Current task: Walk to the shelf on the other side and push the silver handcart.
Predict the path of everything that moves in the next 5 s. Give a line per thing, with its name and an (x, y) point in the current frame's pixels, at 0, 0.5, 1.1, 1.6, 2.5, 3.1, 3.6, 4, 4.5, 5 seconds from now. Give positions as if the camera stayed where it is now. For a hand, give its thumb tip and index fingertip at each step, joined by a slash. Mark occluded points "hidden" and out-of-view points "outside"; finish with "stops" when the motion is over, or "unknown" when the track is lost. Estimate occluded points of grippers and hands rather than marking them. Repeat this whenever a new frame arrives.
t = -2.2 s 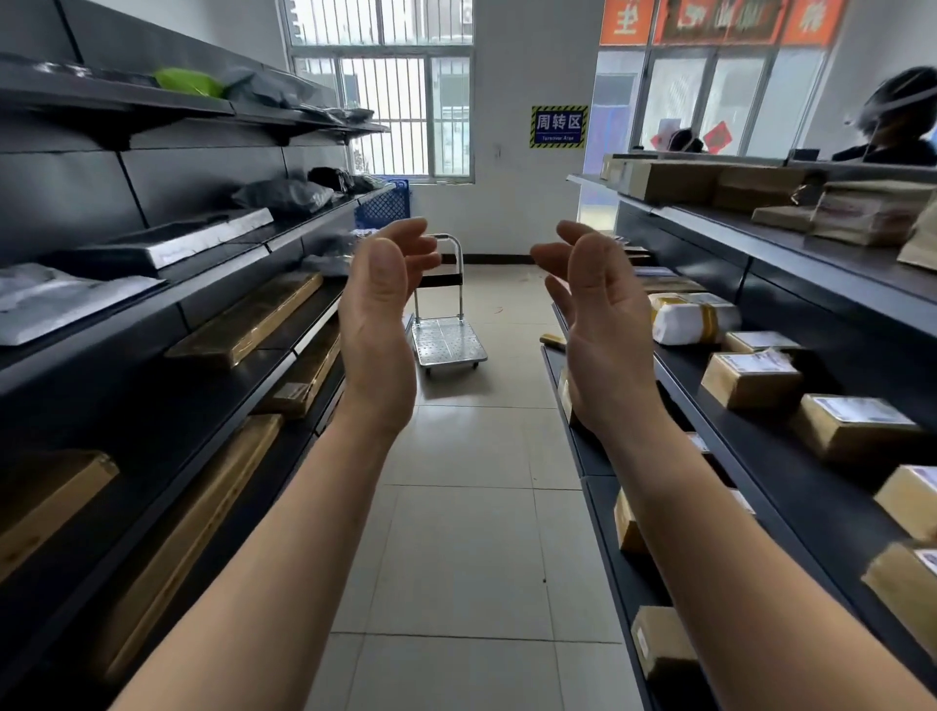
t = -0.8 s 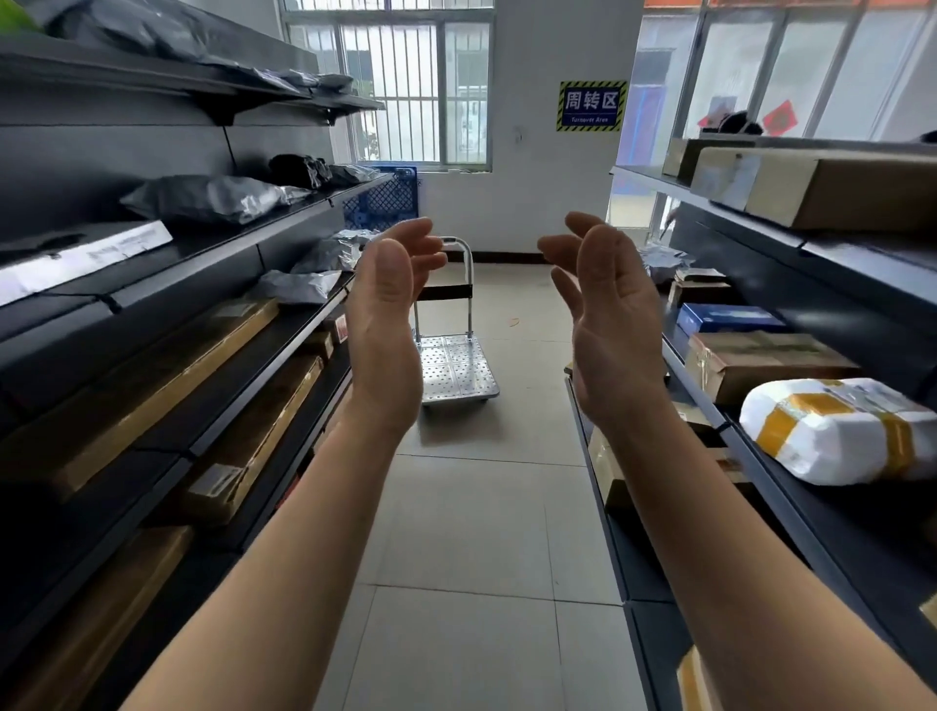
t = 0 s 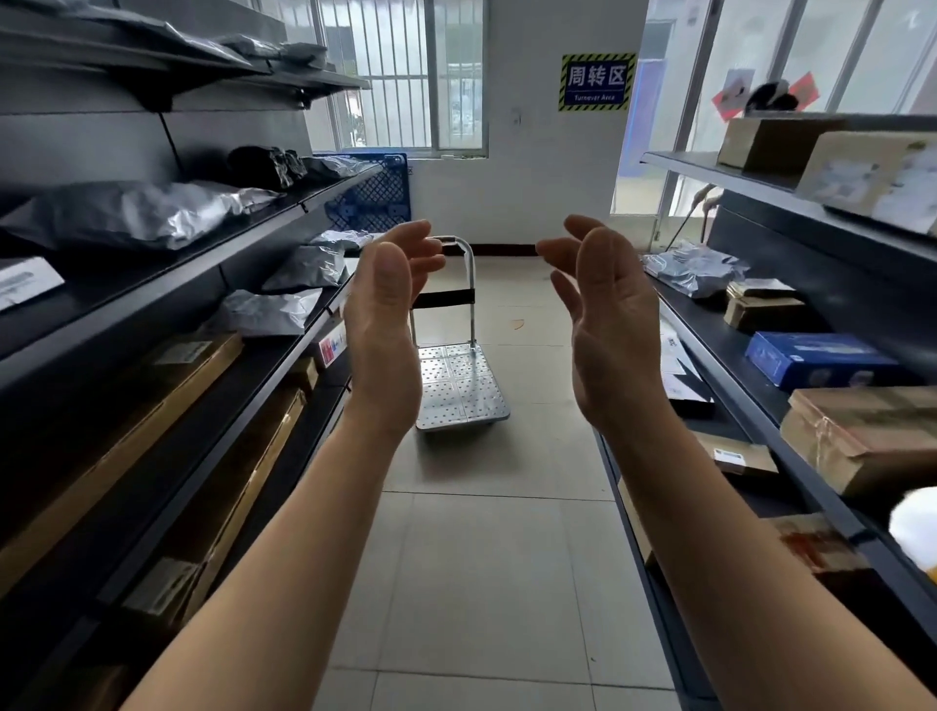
left hand: (399, 240)/(439, 230) (492, 166)/(499, 170) (474, 151)/(482, 156) (465, 141)/(474, 147) (519, 135)/(519, 141) (504, 135)/(505, 139) (493, 137)/(495, 140) (497, 135)/(496, 138) (507, 137)/(502, 142) (495, 137)/(491, 140)
right hand: (595, 233)/(559, 225) (593, 160)/(568, 163) (540, 145)/(530, 151) (520, 143)/(515, 147) (557, 136)/(549, 138) (534, 132)/(528, 135) (521, 136)/(515, 139) (520, 136)/(512, 139) (526, 136)/(517, 140) (511, 136)/(503, 139)

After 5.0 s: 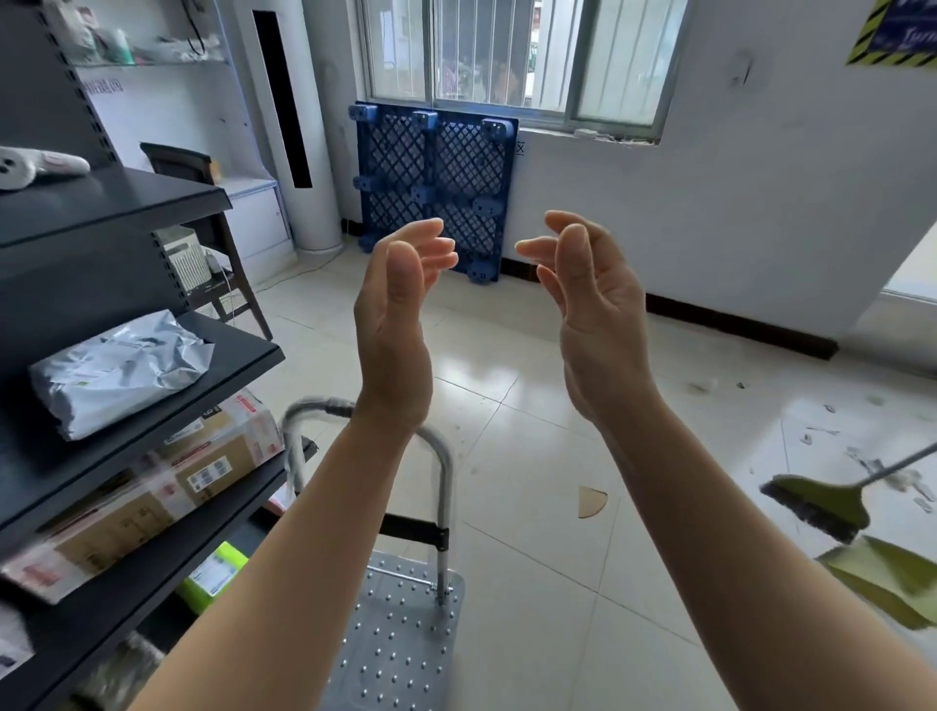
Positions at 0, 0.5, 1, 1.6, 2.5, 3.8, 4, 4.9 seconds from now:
silver handcart: (392, 652) (392, 652) (392, 652) (392, 652) (392, 652) (373, 421) (371, 438) (357, 485)
left hand: (412, 238)/(445, 224) (432, 148)/(443, 153) (483, 131)/(473, 139) (452, 132)/(433, 140) (300, 185)/(265, 202) (367, 400)/(367, 417) (368, 418)/(365, 434) (338, 479)/(336, 498)
right hand: (571, 231)/(538, 219) (528, 147)/(506, 150) (533, 133)/(509, 137) (464, 138)/(456, 135) (285, 205)/(264, 216) (348, 396)/(336, 410) (343, 408)/(338, 415) (311, 471)/(301, 479)

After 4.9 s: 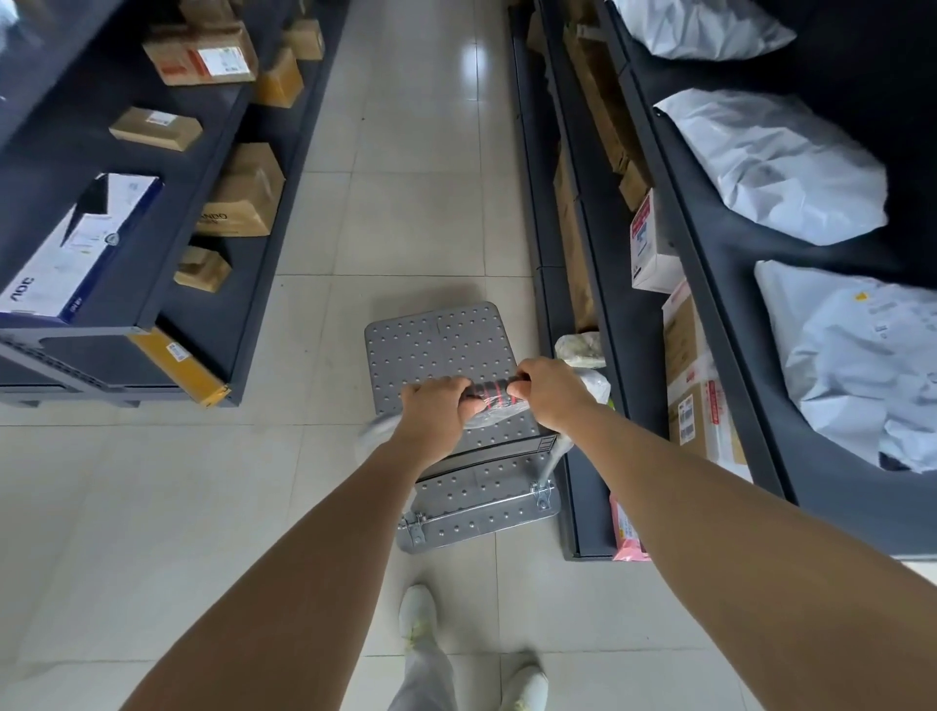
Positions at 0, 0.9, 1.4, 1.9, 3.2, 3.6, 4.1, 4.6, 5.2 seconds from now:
silver handcart: (457, 410) (417, 354) (422, 306) (433, 254) (406, 162) (417, 132) (421, 109) (411, 82) (397, 55)
left hand: (474, 391)/(468, 386) (390, 300)/(389, 293) (404, 232)/(403, 228) (420, 168)/(419, 168) (377, 58)/(372, 64) (395, 30)/(391, 38) (407, 2)/(403, 11) outside outside
right hand: (515, 389)/(520, 381) (434, 309)/(444, 305) (445, 239)/(453, 236) (455, 172)/(462, 174) (412, 64)/(417, 68) (426, 36)/(431, 38) (441, 11)/(440, 8) outside outside

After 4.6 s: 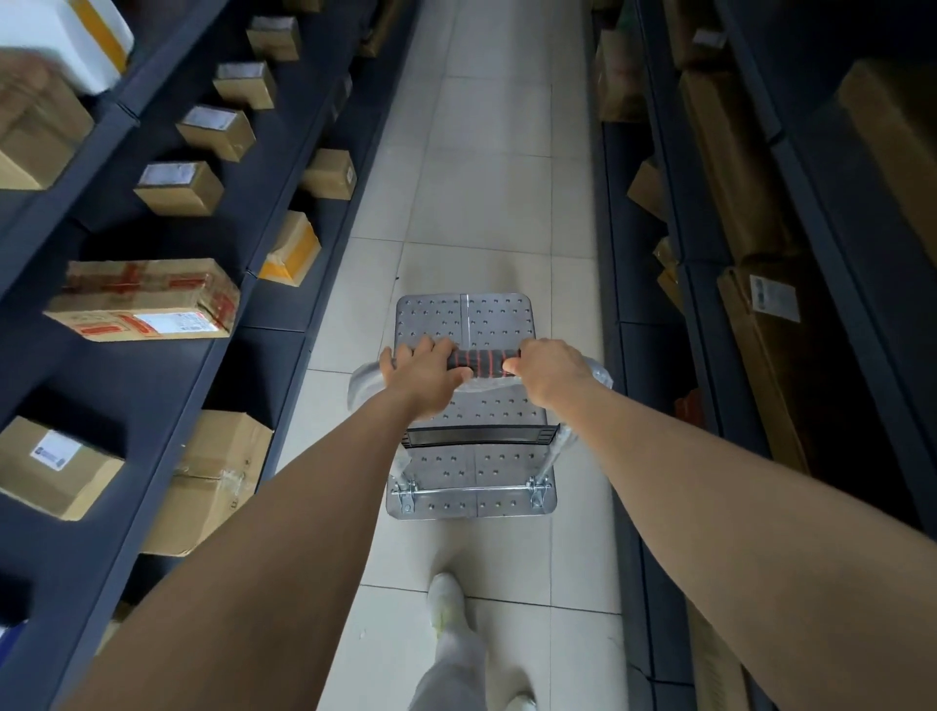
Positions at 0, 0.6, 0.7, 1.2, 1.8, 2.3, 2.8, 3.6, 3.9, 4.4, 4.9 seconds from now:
silver handcart: (470, 402) (439, 291) (441, 278) (459, 200) (456, 136) (436, 84) (441, 52) (467, 4) outside outside outside
left hand: (464, 363)/(455, 356) (430, 251)/(425, 247) (430, 236)/(426, 232) (446, 167)/(439, 166) (454, 100)/(448, 103) (430, 55)/(430, 57) (434, 21)/(432, 23) outside outside outside outside
right hand: (523, 370)/(526, 358) (482, 270)/(481, 257) (483, 256)/(483, 242) (485, 178)/(493, 172) (492, 116)/(493, 112) (462, 70)/(468, 71) (462, 38)/(468, 39) outside outside outside outside

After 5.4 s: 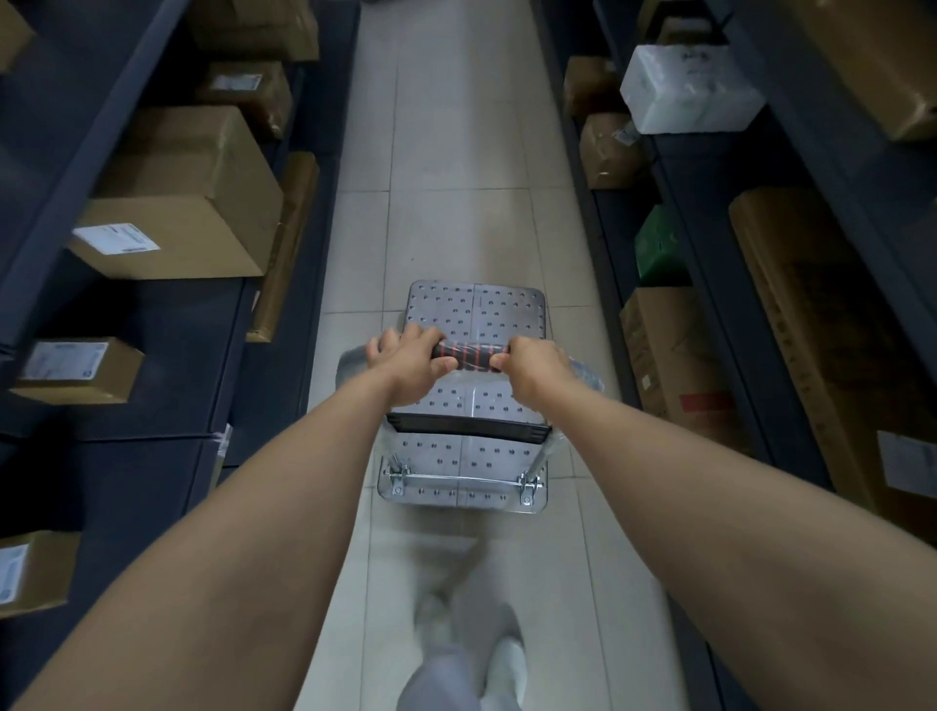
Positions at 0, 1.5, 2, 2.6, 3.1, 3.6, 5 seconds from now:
silver handcart: (470, 393) (501, 163) (507, 121) (476, 62) (461, 33) outside outside
left hand: (453, 353)/(446, 347) (499, 133)/(488, 139) (508, 87)/(497, 96) (470, 32)/(461, 40) (449, 3)/(439, 8) outside outside
right hand: (495, 363)/(510, 358) (526, 138)/(537, 144) (534, 89)/(543, 98) (494, 38)/(506, 48) (474, 6)/(486, 16) outside outside

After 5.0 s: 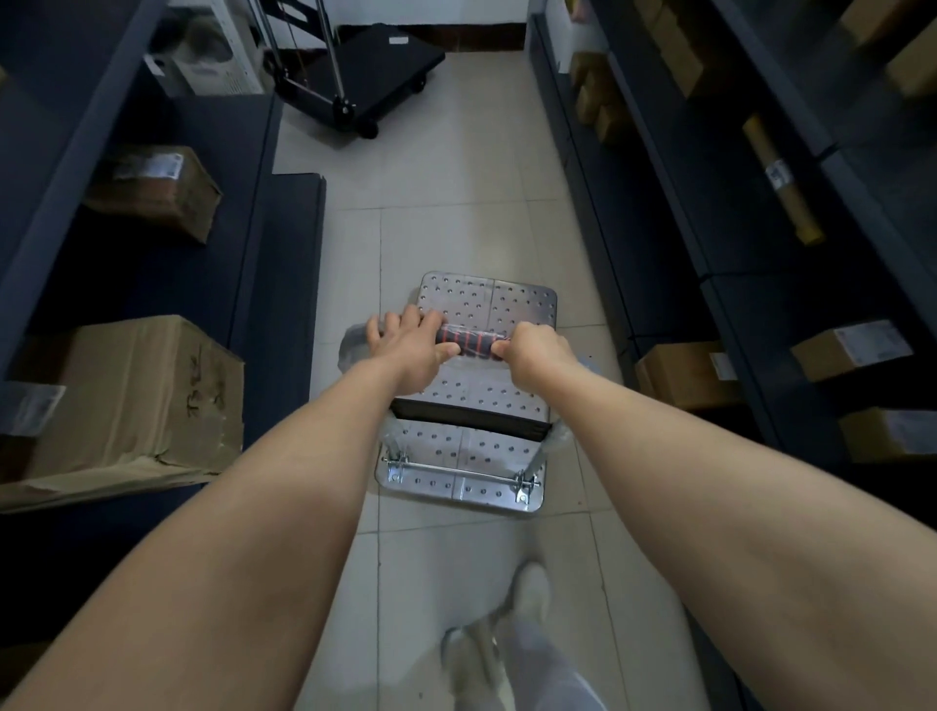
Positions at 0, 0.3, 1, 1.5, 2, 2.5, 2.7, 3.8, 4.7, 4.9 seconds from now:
silver handcart: (476, 387) (486, 317) (517, 179) (503, 95) (500, 38) (523, 0) outside outside outside outside
left hand: (451, 336)/(442, 323) (459, 283)/(450, 272) (498, 171)/(487, 170) (488, 101)/(479, 103) (489, 47)/(481, 52) (503, 12)/(493, 18) (514, 0)/(503, 7) outside outside outside
right hand: (498, 344)/(516, 349) (502, 290)/(519, 296) (531, 178)/(545, 185) (518, 107)/(529, 117) (515, 55)/(524, 67) (525, 22)/(536, 34) (536, 7)/(545, 19) outside outside outside

